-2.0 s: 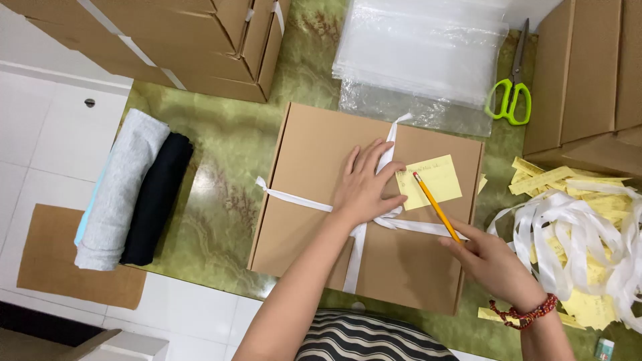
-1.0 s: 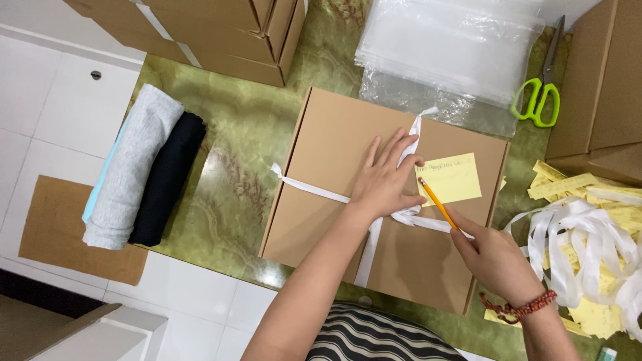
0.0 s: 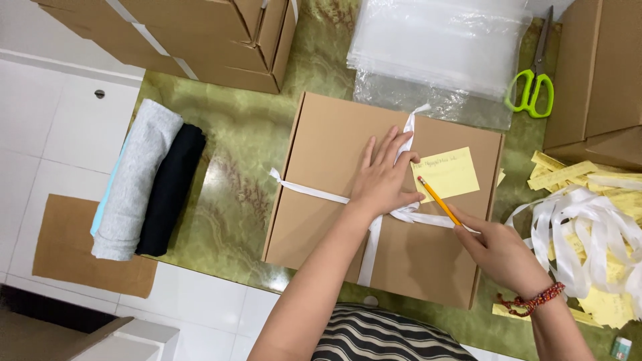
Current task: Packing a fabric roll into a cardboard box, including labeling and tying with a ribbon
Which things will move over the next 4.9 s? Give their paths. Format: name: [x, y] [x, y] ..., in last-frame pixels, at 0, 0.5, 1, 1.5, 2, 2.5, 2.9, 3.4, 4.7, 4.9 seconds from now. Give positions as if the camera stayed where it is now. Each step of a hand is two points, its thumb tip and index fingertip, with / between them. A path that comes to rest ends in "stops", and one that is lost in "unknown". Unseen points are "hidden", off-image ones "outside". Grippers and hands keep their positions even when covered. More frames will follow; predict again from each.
yellow pencil: [439, 203] [444, 204] [447, 205] [501, 144] [504, 174] [491, 172] [492, 174] [495, 173] [497, 187] [493, 189]
left hand: [422, 197]/[414, 164] [421, 196]/[414, 163] [421, 198]/[414, 164] [440, 175]/[420, 134] [412, 163]/[410, 135] [413, 163]/[407, 135] [415, 162]/[407, 136] [414, 162]/[411, 136] stops
right hand: [459, 230]/[442, 205] [465, 229]/[447, 209] [468, 231]/[448, 208] [484, 152]/[471, 162] [441, 159]/[446, 160] [436, 159]/[437, 173] [437, 159]/[439, 174] [441, 160]/[442, 173] [434, 170]/[432, 168] [434, 169]/[430, 167]

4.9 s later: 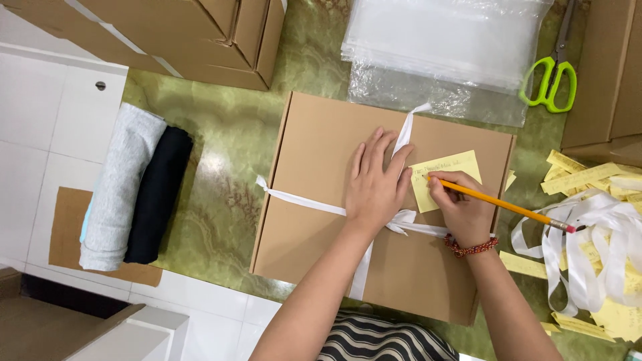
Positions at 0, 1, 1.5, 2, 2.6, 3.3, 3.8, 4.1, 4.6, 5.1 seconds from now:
yellow pencil: [500, 203] [510, 203] [510, 201] [514, 199] [516, 202] [518, 200] [522, 198] [525, 199] [527, 199] [531, 200]
right hand: [434, 178]/[430, 176] [440, 179]/[437, 179] [441, 178]/[439, 176] [444, 177]/[441, 174] [447, 176]/[446, 173] [448, 174]/[447, 170] [452, 174]/[451, 170] [454, 174]/[453, 171] [457, 174]/[457, 171] [460, 172]/[458, 171]

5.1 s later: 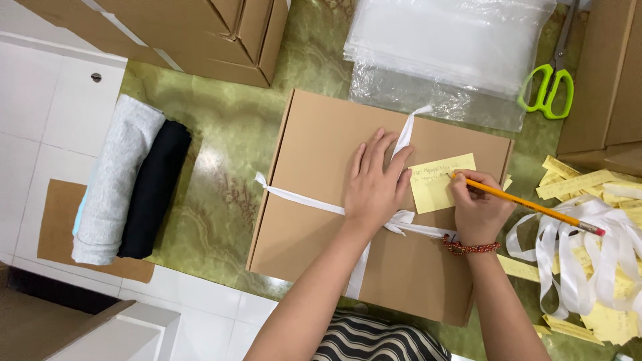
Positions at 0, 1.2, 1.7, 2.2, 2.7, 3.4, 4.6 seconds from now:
yellow pencil: [528, 204] [535, 201] [537, 201] [538, 205] [540, 206] [542, 206] [534, 230]
left hand: [409, 170]/[409, 149] [408, 170]/[409, 149] [408, 170]/[409, 149] [408, 171]/[409, 150] [408, 171]/[409, 150] [407, 170]/[408, 149] [413, 182]/[408, 163]
right hand: [459, 175]/[457, 173] [467, 172]/[468, 170] [469, 174]/[469, 171] [472, 174]/[472, 171] [474, 173]/[474, 171] [478, 173]/[478, 171] [527, 257]/[545, 251]

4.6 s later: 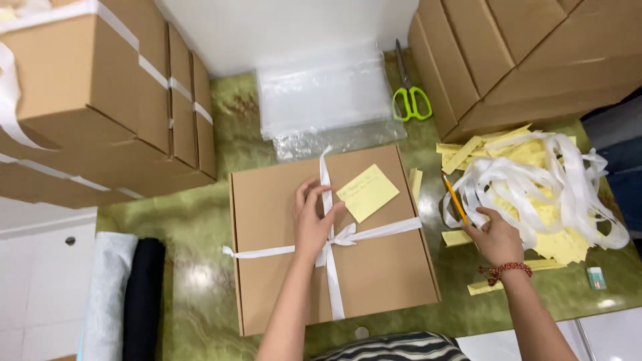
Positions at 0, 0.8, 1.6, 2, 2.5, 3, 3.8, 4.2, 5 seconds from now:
yellow pencil: [455, 201] [465, 211] stops
yellow paper note: [367, 194] [371, 191] [357, 201] [349, 205] [349, 206] [350, 202] [351, 210] [351, 210] [362, 104]
cardboard box tied with white ribbon: [331, 239] [331, 239] [331, 239] [331, 239] [331, 239] [331, 239] [331, 239] [338, 238] [354, 158]
left hand: [341, 204]/[332, 192] [328, 224]/[323, 210] [334, 216]/[332, 215] [331, 223]/[323, 215] [333, 203]/[302, 201] [330, 197]/[299, 192] [281, 216]/[275, 211] [230, 271]/[230, 269] [207, 235]/[240, 225]
right hand: [464, 224]/[477, 213] [391, 183]/[396, 184] [380, 193]/[382, 190] [369, 194]/[373, 192] [358, 198]/[362, 179] [357, 198]/[355, 181] [412, 224]/[417, 203] [417, 256]/[424, 248] [491, 176]/[472, 166]

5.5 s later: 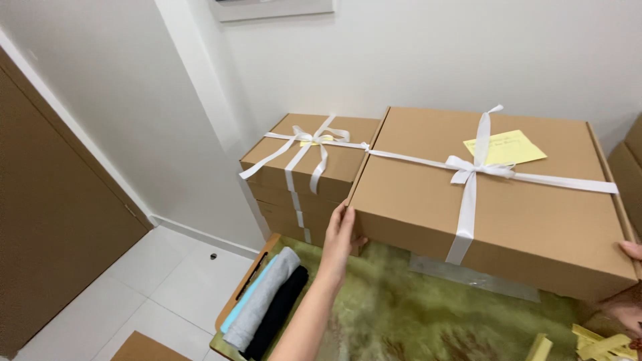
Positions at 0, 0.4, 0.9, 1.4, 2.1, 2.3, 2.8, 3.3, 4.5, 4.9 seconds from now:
yellow paper note: [505, 148] [375, 102] [332, 105] [334, 112] stops
cardboard box tied with white ribbon: [483, 188] [360, 134] [320, 130] [323, 136] [310, 133] stops
clear plastic bag: [473, 277] [473, 277] [473, 277] [473, 277] [473, 277] [473, 277] [473, 277] [473, 277] [470, 248] [470, 243]
left hand: [352, 207]/[350, 201] [253, 168]/[246, 159] [239, 155]/[225, 145] [252, 162]/[235, 149] [268, 160]/[266, 144] [304, 184]/[311, 168] [385, 225]/[386, 208] [419, 262]/[418, 276] [455, 283]/[456, 275] [459, 287]/[457, 266]
right hand: [621, 241]/[603, 238] [427, 162]/[424, 158] [364, 144]/[372, 151] [357, 140]/[360, 147] [396, 161]/[388, 157] [438, 188]/[433, 176] [574, 233]/[553, 221] [576, 278]/[564, 272] [521, 272]/[530, 273] [517, 267]/[526, 265]

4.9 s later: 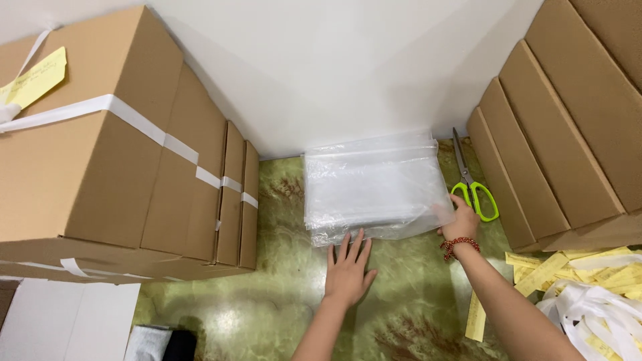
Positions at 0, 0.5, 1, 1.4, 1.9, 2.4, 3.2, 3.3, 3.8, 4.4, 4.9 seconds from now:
clear plastic bag: [377, 196] [375, 189] [376, 191] [372, 195] [372, 205] [358, 332] [347, 325] [348, 327] [363, 340] [360, 340] [357, 341]
left hand: [377, 269]/[369, 239] [351, 230]/[342, 201] [347, 233]/[342, 206] [341, 244]/[337, 217] [324, 233]/[326, 217] [311, 247]/[304, 223] outside outside outside outside outside
right hand: [434, 207]/[444, 196] [438, 207]/[446, 198] [441, 211]/[440, 209] [428, 220]/[427, 215] [438, 234]/[431, 228] [455, 335]/[450, 341] [456, 356]/[460, 315] [453, 348]/[454, 309] outside outside outside

